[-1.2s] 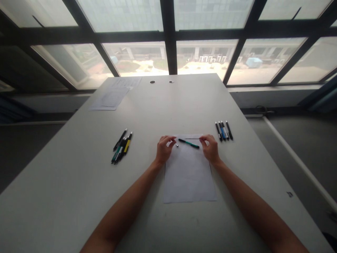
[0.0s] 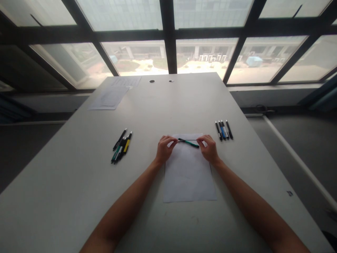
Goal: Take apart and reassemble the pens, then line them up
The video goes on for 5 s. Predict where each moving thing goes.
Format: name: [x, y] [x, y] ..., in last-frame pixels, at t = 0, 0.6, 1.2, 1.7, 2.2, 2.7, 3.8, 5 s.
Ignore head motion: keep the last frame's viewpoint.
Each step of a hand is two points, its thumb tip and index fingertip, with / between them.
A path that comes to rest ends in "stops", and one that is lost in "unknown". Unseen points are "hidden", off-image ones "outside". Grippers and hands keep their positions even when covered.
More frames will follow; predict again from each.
green and black pen: [190, 143] [190, 143] [190, 143] [190, 143] [190, 143] [190, 143] [190, 143] [199, 135]
thin pen refill: [189, 140] [189, 140] [187, 145] [193, 137] [191, 139] [189, 141] [186, 143] [179, 133]
left hand: [178, 142]/[179, 141] [178, 141]/[178, 141] [181, 145]/[181, 143] [178, 143]/[178, 139] [179, 142]/[178, 142] [178, 142]/[177, 141] [180, 144]/[181, 142] [172, 138]/[173, 139]
right hand: [198, 140]/[197, 142] [198, 140]/[197, 143] [194, 144]/[193, 146] [200, 138]/[199, 141] [198, 140]/[197, 142] [197, 141]/[196, 143] [195, 143]/[195, 146] [203, 137]/[203, 137]

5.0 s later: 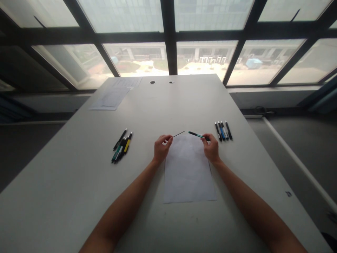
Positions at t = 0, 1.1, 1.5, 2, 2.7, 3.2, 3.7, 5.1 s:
green and black pen: [199, 136] [192, 141] [191, 143] [190, 143] [189, 146] [189, 146] stops
thin pen refill: [179, 134] [180, 142] hidden hidden hidden hidden hidden hidden
left hand: [172, 138]/[174, 139] [178, 143]/[180, 142] [179, 144]/[180, 144] [179, 145]/[178, 144] [179, 146]/[178, 146] [180, 146]/[178, 146] [182, 148]/[179, 148] [182, 148]/[180, 147]
right hand: [203, 138]/[202, 137] [198, 142]/[196, 142] [196, 143]/[195, 144] [195, 144]/[194, 144] [193, 146]/[193, 146] [190, 148]/[190, 146] [189, 150]/[191, 150] [190, 149]/[192, 152]

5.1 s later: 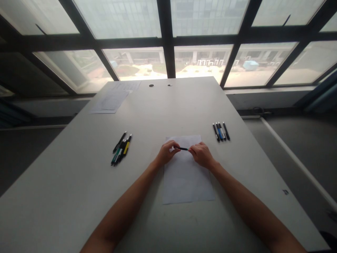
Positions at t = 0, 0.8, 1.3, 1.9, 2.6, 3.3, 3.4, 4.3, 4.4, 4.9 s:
green and black pen: [188, 150] [188, 150] [190, 144] [204, 145] [205, 145] [203, 144] [201, 145] [204, 147] [205, 146] [203, 149]
left hand: [181, 149]/[179, 148] [181, 150]/[180, 150] [181, 149]/[181, 149] [172, 140]/[176, 140] [175, 142]/[177, 141] [178, 149]/[180, 146] [178, 149]/[180, 146] unknown
right hand: [189, 150]/[191, 153] [189, 150]/[191, 154] [199, 140]/[196, 140] [213, 134]/[213, 142] [216, 133]/[210, 140] [197, 141]/[200, 145] [196, 142]/[199, 146] [200, 148]/[202, 152] stops

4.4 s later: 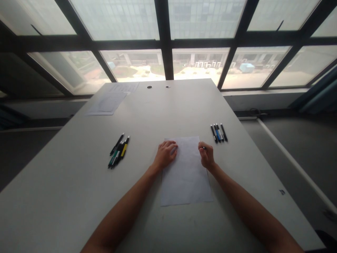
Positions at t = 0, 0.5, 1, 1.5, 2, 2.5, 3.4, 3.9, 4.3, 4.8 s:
green and black pen: [203, 148] [201, 150] [213, 135] [209, 134] stops
black pen: [117, 144] [117, 144] [117, 144] [117, 144] [116, 145] [119, 137] [190, 139] stops
left hand: [176, 150]/[178, 147] [176, 151]/[178, 148] [175, 149]/[176, 144] [150, 142]/[152, 141] [119, 140]/[117, 141] [125, 129]/[119, 128] [180, 141]/[178, 139] [180, 141]/[179, 145] [178, 142]/[177, 141] [178, 140]/[176, 145]
right hand: [200, 148]/[202, 154] [198, 150]/[202, 155] [212, 127]/[207, 130] [211, 134]/[205, 132] [211, 133]/[207, 134] [193, 139]/[190, 139] [200, 135]/[199, 140] stops

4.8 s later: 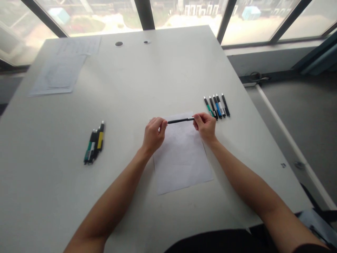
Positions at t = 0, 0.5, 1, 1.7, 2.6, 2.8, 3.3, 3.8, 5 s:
black pen: [182, 120] [181, 120] [180, 120] [180, 122] [188, 115] [193, 112] [182, 118] [181, 120] [181, 123]
thin pen refill: hidden hidden hidden hidden [168, 116] [161, 111] [175, 123] [179, 128] [180, 117]
left hand: [167, 122]/[166, 128] [167, 123]/[166, 123] [168, 124]/[166, 120] [164, 121]/[163, 132] [158, 117]/[159, 117] [151, 115]/[154, 118] [168, 123]/[168, 124] [171, 128]/[172, 128] [162, 121]/[163, 117]
right hand: [195, 114]/[193, 119] [195, 114]/[193, 119] [195, 114]/[193, 119] [194, 115]/[192, 119] [202, 111]/[199, 115] [206, 109]/[203, 112] [192, 117]/[189, 116] [191, 121]/[188, 119] [190, 118]/[186, 118]

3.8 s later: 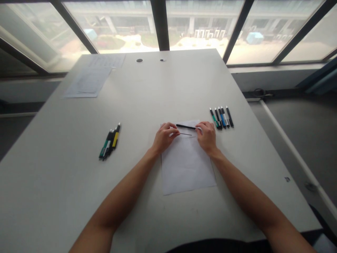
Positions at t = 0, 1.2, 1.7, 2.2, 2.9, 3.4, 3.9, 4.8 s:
thin pen refill: [186, 134] [188, 124] [187, 125] [186, 126] [185, 130] [192, 121] [189, 123] [186, 128]
left hand: [180, 133]/[180, 134] [173, 126]/[173, 123] [174, 126]/[173, 124] [175, 127]/[174, 125] [179, 130]/[177, 122] [176, 131]/[176, 130] [173, 125]/[173, 124] [178, 129]/[178, 127]

